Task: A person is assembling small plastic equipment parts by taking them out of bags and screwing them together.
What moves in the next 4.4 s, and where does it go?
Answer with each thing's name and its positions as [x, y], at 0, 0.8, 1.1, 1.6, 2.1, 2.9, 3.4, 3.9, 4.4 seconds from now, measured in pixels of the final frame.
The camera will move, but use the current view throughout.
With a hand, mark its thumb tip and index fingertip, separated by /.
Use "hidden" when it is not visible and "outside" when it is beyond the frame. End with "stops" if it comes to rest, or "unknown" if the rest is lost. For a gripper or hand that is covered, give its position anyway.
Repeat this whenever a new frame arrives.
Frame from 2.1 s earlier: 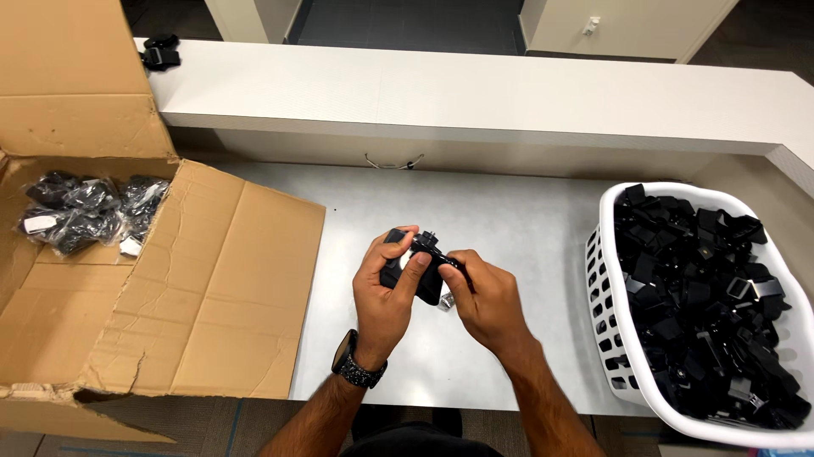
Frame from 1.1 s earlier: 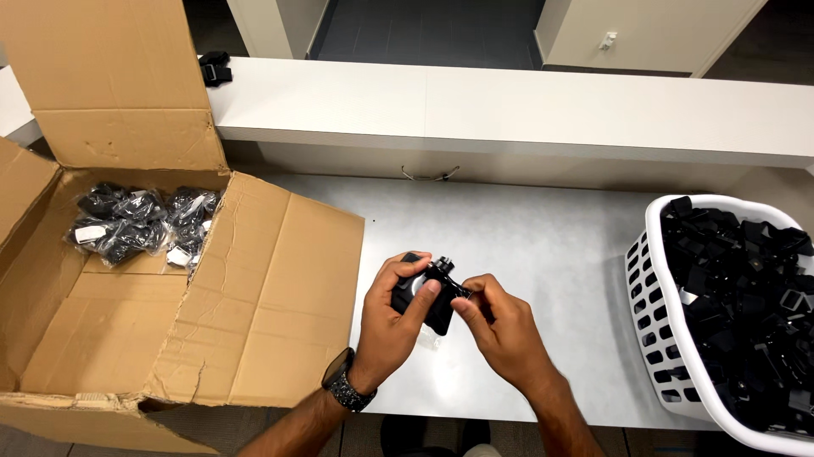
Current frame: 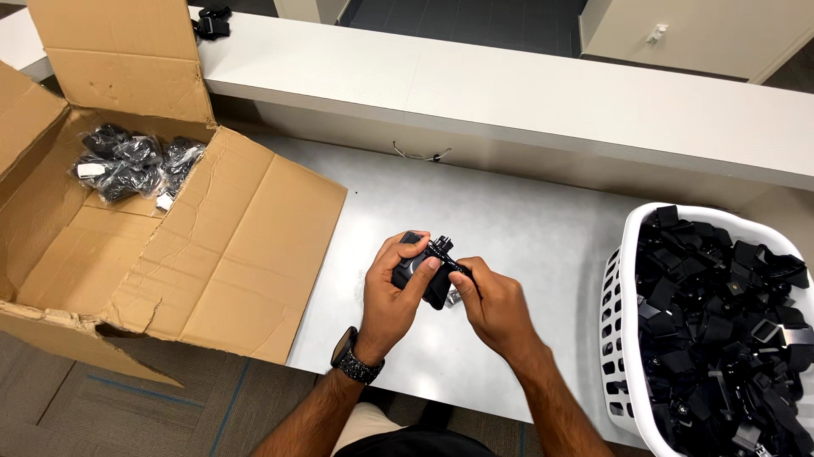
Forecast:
black strap mount with thumbscrew: [426, 268] [398, 257] [404, 259] [405, 251] [405, 261] [418, 274] [418, 298] [428, 315] [434, 322]
black phone clamp: [454, 297] [454, 297] [454, 297] [454, 297] [454, 297] [454, 297] [454, 297] [461, 296] [470, 280]
narrow clear plastic bag: [454, 297] [454, 297] [454, 297] [454, 297] [454, 297] [454, 297] [454, 297] [460, 296] [470, 279]
left hand: [433, 259]/[427, 248] [403, 255]/[401, 240] [405, 262]/[406, 251] [410, 255]/[413, 246] [409, 256]/[411, 247] [419, 273]/[419, 267] [417, 292]/[417, 287] [429, 310]/[428, 301] [434, 319]/[437, 312]
right hand: [453, 275]/[454, 276] [440, 264]/[428, 292] [435, 276]/[434, 301] [441, 265]/[421, 291] [432, 278]/[426, 303] [444, 289]/[439, 317] [478, 307]/[479, 304] [470, 302]/[472, 307] [473, 291]/[477, 296]

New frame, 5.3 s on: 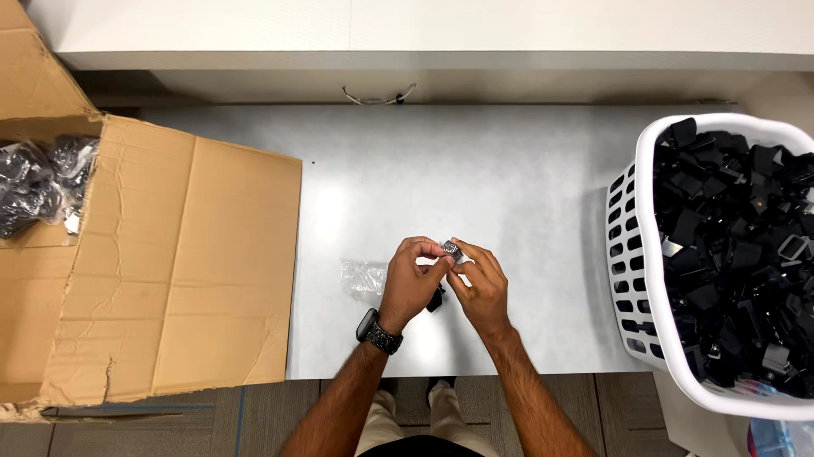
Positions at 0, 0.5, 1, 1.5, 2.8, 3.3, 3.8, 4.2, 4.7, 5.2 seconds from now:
black phone clamp: [452, 251] [435, 257] [418, 274] [415, 306] [418, 290] [424, 274] [423, 285] [425, 291] [482, 269] [476, 274]
narrow clear plastic bag: [452, 251] [436, 260] [417, 282] [414, 313] [418, 310] [428, 285] [424, 299] [417, 301] [389, 277] [382, 273]
left hand: [448, 260]/[440, 254] [426, 249]/[421, 260] [410, 242]/[408, 260] [423, 245]/[415, 260] [405, 242]/[403, 255] [392, 265]/[381, 235] [394, 267]/[377, 270] [383, 254]/[367, 266] [354, 247]/[349, 243] [367, 263]/[358, 261]
right hand: [447, 261]/[455, 274] [440, 256]/[442, 245] [422, 262]/[420, 253] [425, 255]/[424, 256] [419, 275]/[431, 260] [446, 263]/[462, 263] [470, 256]/[455, 247] [447, 277]/[443, 249] [489, 269]/[494, 241] [491, 272]/[498, 249]

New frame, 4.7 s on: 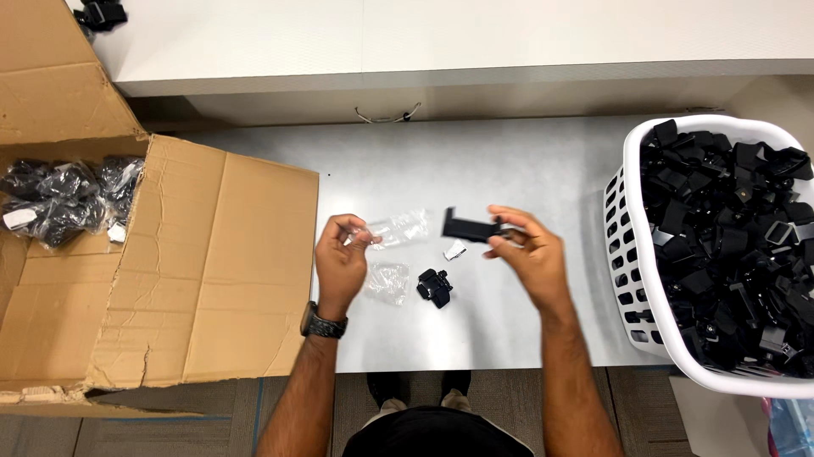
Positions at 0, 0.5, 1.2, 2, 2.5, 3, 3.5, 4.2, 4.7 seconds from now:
black strap mount with thumbscrew: [435, 288] [435, 288] [437, 275] [439, 254] [394, 267] [374, 282] [366, 299] stops
black phone clamp: [476, 228] [480, 251] [491, 262] [482, 250] [446, 249] [443, 259] [448, 260] stops
narrow clear plastic bag: [398, 230] [394, 262] [395, 240] stops
left hand: [368, 229]/[364, 226] [379, 260]/[371, 259] [451, 303]/[441, 266] [452, 269]/[440, 247] [424, 270]/[413, 254] [421, 278]/[386, 256] [423, 282]/[405, 271] [428, 286]/[406, 259] [428, 295]/[411, 283]
right hand: [487, 244]/[490, 220] [491, 253]/[497, 234] [498, 269]/[512, 248] [491, 266]/[508, 266] [456, 261]/[464, 261] [454, 274]/[458, 259] [459, 276]/[455, 260] [459, 281]/[454, 263] [460, 283]/[457, 266]

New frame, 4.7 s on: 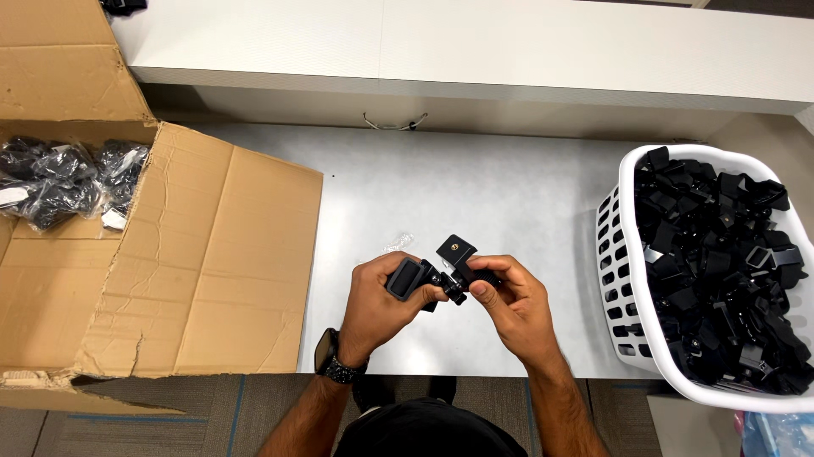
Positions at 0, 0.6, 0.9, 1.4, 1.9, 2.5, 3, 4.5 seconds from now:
black phone clamp: [464, 261] [469, 271] [477, 273] [477, 273] [474, 280] [455, 260] [475, 274] [470, 280]
left hand: [446, 289]/[429, 277] [443, 288]/[419, 289] [449, 290]/[424, 293] [440, 292]/[419, 296] [439, 293]/[417, 297] [428, 278]/[407, 286] [443, 289]/[420, 296] [429, 281]/[411, 292]
right hand: [476, 280]/[473, 264] [467, 307]/[468, 265] [478, 301]/[473, 262] [468, 296]/[460, 263] [451, 255]/[453, 261] [468, 280]/[462, 260] [462, 275]/[474, 262] [454, 300]/[440, 263]

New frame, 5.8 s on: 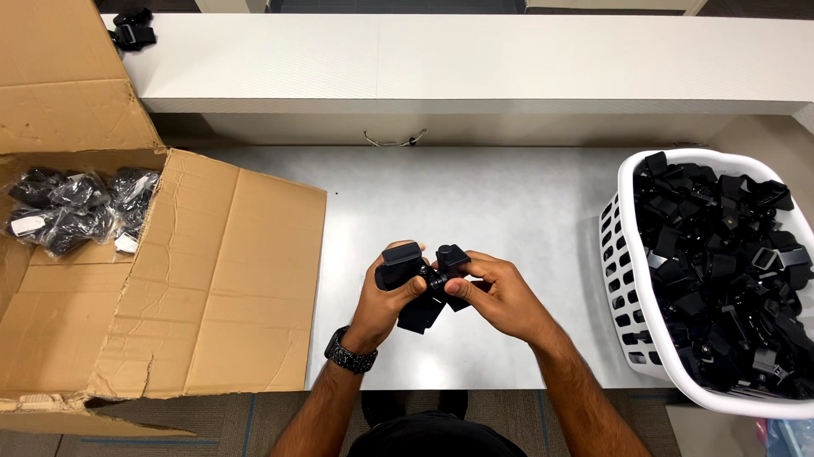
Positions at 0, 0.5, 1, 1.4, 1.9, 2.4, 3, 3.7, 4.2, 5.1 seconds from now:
black strap mount with thumbscrew: [410, 282] [409, 288] [419, 297] [415, 295] [413, 294] [420, 293] [417, 294] [475, 317] [579, 316] outside
black phone clamp: [455, 273] [455, 277] [472, 284] [475, 295] [469, 298] [486, 287] [473, 285] [549, 302] [650, 329] outside
left hand: [431, 274]/[425, 257] [436, 289]/[428, 267] [439, 277]/[444, 274] [440, 276]/[445, 277] [440, 284]/[438, 283] [442, 281]/[442, 260] [445, 295]/[443, 269] [461, 331]/[458, 309] [578, 299]/[570, 295] [603, 318]/[597, 304]
right hand: [447, 279]/[438, 276] [457, 292]/[449, 267] [457, 288]/[464, 274] [452, 305]/[455, 270] [445, 309]/[449, 276] [471, 312]/[467, 266] [475, 279]/[455, 276] [565, 287]/[535, 289] [682, 324]/[638, 311] [778, 327]/[794, 318]

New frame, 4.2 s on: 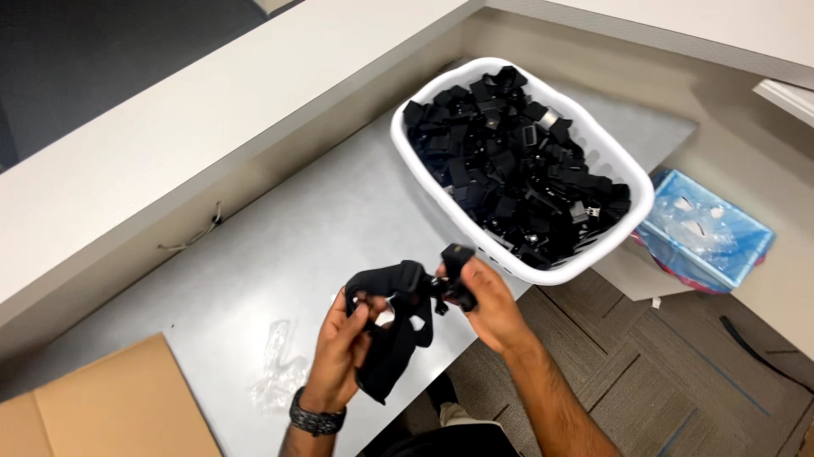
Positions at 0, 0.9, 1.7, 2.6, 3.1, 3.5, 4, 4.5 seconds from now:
black strap mount with thumbscrew: [392, 317] [582, 162] [595, 178] hidden hidden hidden hidden hidden
black phone clamp: [458, 277] [595, 154] [600, 159] hidden hidden hidden hidden hidden
narrow clear plastic bag: [277, 343] [277, 343] [277, 343] [277, 343] [277, 343] [282, 353] [313, 358] [328, 355]
wide clear plastic bag: [279, 386] [279, 386] [279, 386] [279, 386] [279, 386] [275, 385] [276, 369] [298, 342]
small white packet: [333, 307] [333, 307] [333, 307] [333, 307] [321, 323] [278, 346] [298, 359] [311, 363]
left hand: [370, 314]/[367, 310] [428, 289]/[429, 270] [390, 309]/[392, 293] [249, 447]/[258, 431] [296, 407]/[295, 401] [319, 388]/[294, 384] [284, 377]/[285, 381] [311, 363]/[313, 356]
right hand: [473, 258]/[444, 266] [551, 193]/[556, 179] [565, 176]/[582, 162] [361, 317]/[365, 284] [339, 321]/[337, 320] [296, 347]/[297, 350] [305, 365]/[303, 354] [312, 358]/[323, 348]

